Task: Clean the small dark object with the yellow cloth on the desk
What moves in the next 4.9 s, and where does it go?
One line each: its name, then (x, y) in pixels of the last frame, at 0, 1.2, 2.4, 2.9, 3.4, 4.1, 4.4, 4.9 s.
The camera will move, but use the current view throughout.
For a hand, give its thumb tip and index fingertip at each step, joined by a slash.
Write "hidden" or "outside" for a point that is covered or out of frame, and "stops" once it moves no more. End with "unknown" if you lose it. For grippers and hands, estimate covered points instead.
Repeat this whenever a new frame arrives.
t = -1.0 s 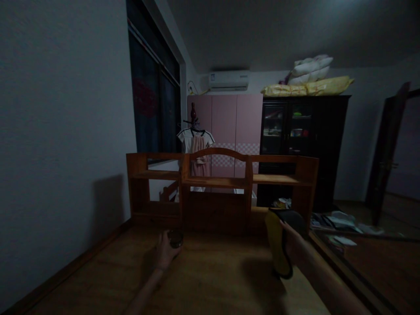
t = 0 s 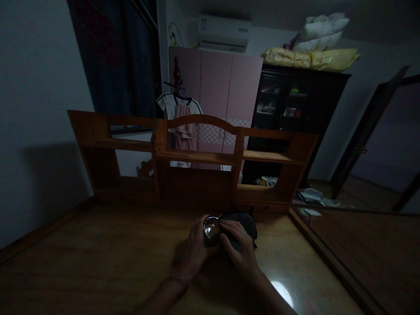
small dark glass cup: (211, 230) (210, 234) (212, 237) (219, 243) (221, 243) (219, 240) (217, 241) (217, 243)
yellow cloth with black trim: (239, 227) (233, 232) (222, 233) (201, 248) (201, 250) (201, 253) stops
left hand: (217, 240)/(209, 216) (209, 236)/(208, 217) (219, 244)/(211, 221) (226, 252)/(221, 227) (226, 253)/(225, 229) (225, 253)/(219, 225) (226, 254)/(218, 225) (228, 257)/(218, 226)
right hand: (224, 236)/(220, 226) (217, 246)/(210, 234) (223, 232)/(221, 223) (224, 240)/(221, 227) (227, 237)/(222, 231) (228, 232)/(224, 234) (226, 234)/(217, 234) (228, 231)/(219, 233)

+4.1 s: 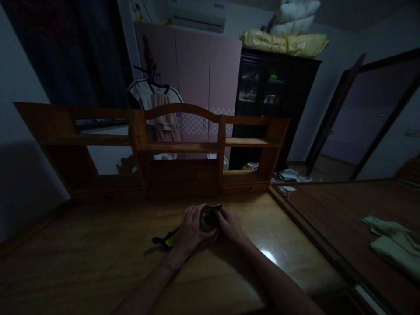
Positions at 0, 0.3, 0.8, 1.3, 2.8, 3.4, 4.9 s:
left hand: (215, 228)/(208, 206) (215, 228)/(206, 206) (217, 230)/(206, 207) (217, 235)/(214, 211) (214, 230)/(206, 209) stops
right hand: (216, 211)/(213, 213) (214, 213)/(207, 214) (216, 210)/(208, 213) (213, 221)/(209, 215) unknown

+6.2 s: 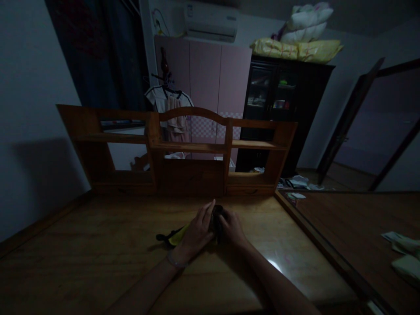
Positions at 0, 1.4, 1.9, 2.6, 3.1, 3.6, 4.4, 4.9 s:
yellow cloth with black trim: (194, 234) (196, 236) (197, 236) (201, 240) stops
left hand: (211, 228)/(216, 203) (213, 228)/(219, 206) (214, 228)/(218, 206) (217, 230)/(216, 208) (216, 230)/(216, 208) (217, 233)/(216, 208) stops
right hand: (218, 215)/(214, 213) (215, 221)/(213, 209) (216, 222)/(213, 209) (219, 226)/(213, 211) (219, 226)/(213, 211) (221, 228)/(213, 213) (222, 228)/(214, 214) unknown

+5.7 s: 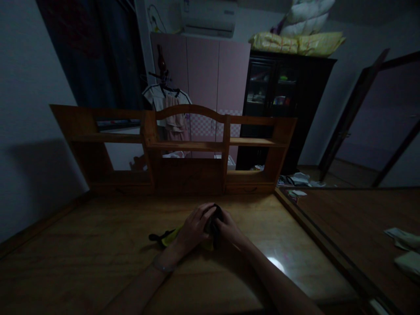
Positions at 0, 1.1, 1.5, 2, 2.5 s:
small dark glass cup: (211, 222) (208, 214) (209, 217) (206, 217) (208, 220)
left hand: (209, 227)/(216, 209) (212, 224)/(206, 200) (211, 229)/(211, 204) (213, 232)/(209, 203) (209, 230)/(213, 207)

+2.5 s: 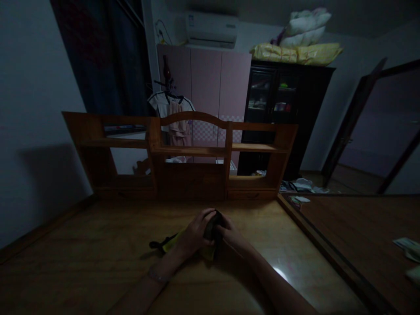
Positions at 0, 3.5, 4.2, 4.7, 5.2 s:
small dark glass cup: (211, 227) hidden (211, 218) (211, 219) (211, 223)
yellow cloth with black trim: (201, 246) (205, 235) (202, 249) (199, 250) (197, 249)
left hand: (212, 237)/(216, 213) (200, 218)/(199, 224) (206, 229)/(211, 206) (206, 228)/(211, 207) (209, 237)/(214, 210)

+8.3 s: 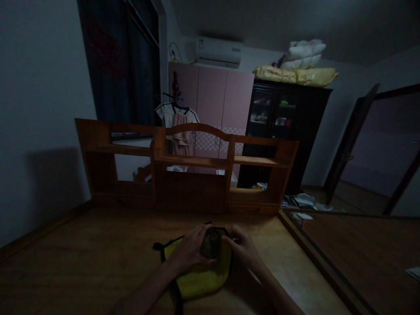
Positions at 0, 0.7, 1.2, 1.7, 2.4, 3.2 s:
small dark glass cup: (211, 244) (215, 246) (218, 247) (216, 250) (215, 242) (211, 245)
left hand: (215, 263)/(214, 227) (215, 257)/(220, 232) (218, 259)/(225, 236) (220, 270)/(222, 235) (218, 250)/(216, 230) (207, 232)/(213, 229)
right hand: (225, 238)/(226, 239) (219, 245)/(216, 241) (221, 246)/(218, 235) (221, 248)/(216, 242) (221, 245)/(216, 239) (223, 252)/(216, 246)

